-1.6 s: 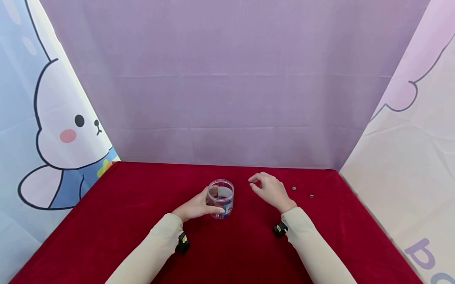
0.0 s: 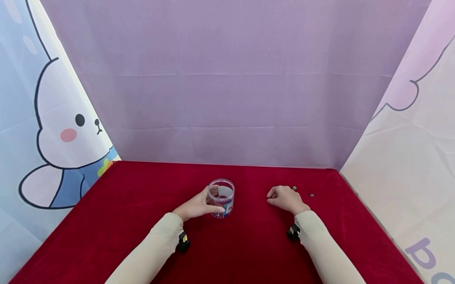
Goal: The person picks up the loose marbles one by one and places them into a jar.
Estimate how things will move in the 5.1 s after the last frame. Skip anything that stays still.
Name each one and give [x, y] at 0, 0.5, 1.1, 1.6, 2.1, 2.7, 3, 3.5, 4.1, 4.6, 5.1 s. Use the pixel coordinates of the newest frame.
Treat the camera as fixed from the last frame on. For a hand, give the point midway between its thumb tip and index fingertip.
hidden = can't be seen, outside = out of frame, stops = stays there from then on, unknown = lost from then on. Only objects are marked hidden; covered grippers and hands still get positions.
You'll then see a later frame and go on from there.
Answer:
reddish glass marble: [269, 197] [269, 197] [264, 193] [258, 188] [249, 182] [239, 182] [233, 183] [227, 184] hidden hidden hidden
right hand: [268, 200] [267, 200] [262, 195] [255, 191] [247, 185] [236, 184] [230, 185] [224, 186] [223, 185] [226, 185] [237, 185]

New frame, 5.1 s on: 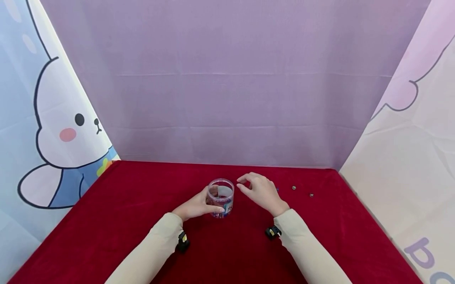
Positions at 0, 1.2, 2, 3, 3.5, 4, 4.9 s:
blue glass marble: [277, 190] [277, 190] [277, 190] [276, 192] [276, 191] [273, 186] [270, 182]
right hand: [236, 185] [263, 186] [273, 186] [274, 193] [273, 191] [271, 187] [267, 183]

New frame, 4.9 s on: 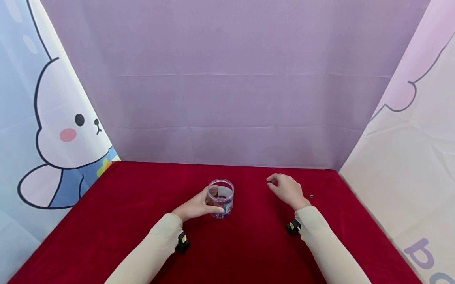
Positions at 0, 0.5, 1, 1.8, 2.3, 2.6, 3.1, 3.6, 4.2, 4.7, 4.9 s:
blue glass marble: [269, 182] [262, 181] [253, 178] [239, 179] [230, 183] [227, 184] hidden hidden hidden hidden hidden
right hand: [266, 183] [259, 183] [250, 180] [236, 181] [227, 185] [224, 187] [223, 187] [226, 188] [237, 186] [253, 187] [260, 187]

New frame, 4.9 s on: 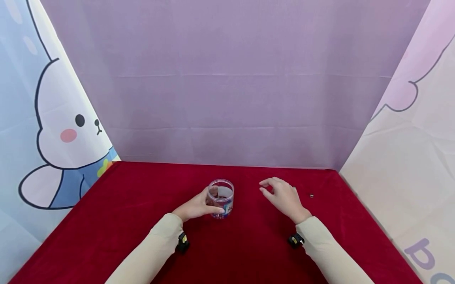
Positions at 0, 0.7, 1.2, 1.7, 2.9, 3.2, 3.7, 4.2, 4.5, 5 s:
greenish glass marble: [311, 196] [311, 196] [311, 196] [311, 196] [311, 195] [310, 194] [308, 192] [305, 190] [301, 189] [290, 186]
right hand: [259, 188] [284, 189] [302, 190] [310, 190] [310, 196] [309, 195] [307, 193] [303, 192] [299, 191] [288, 188]

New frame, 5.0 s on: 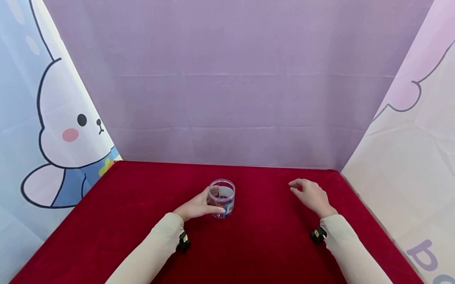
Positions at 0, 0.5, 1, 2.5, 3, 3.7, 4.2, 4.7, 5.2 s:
greenish glass marble: [291, 186] [278, 184] [267, 183] [229, 186] [226, 187] hidden hidden hidden hidden
right hand: [290, 188] [277, 187] [265, 185] [226, 189] [223, 189] [227, 188] [236, 186] [253, 185] [268, 185]

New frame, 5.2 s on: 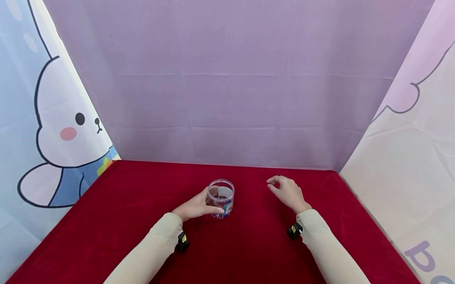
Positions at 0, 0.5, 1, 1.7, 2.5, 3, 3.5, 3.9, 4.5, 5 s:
greenish glass marble: hidden hidden hidden [294, 188] [294, 189] [292, 190] [287, 188] [282, 185] [270, 185] [258, 182]
right hand: [267, 185] [279, 184] [290, 183] [292, 189] [292, 192] [290, 192] [285, 189] [280, 187] [268, 186] [256, 186]

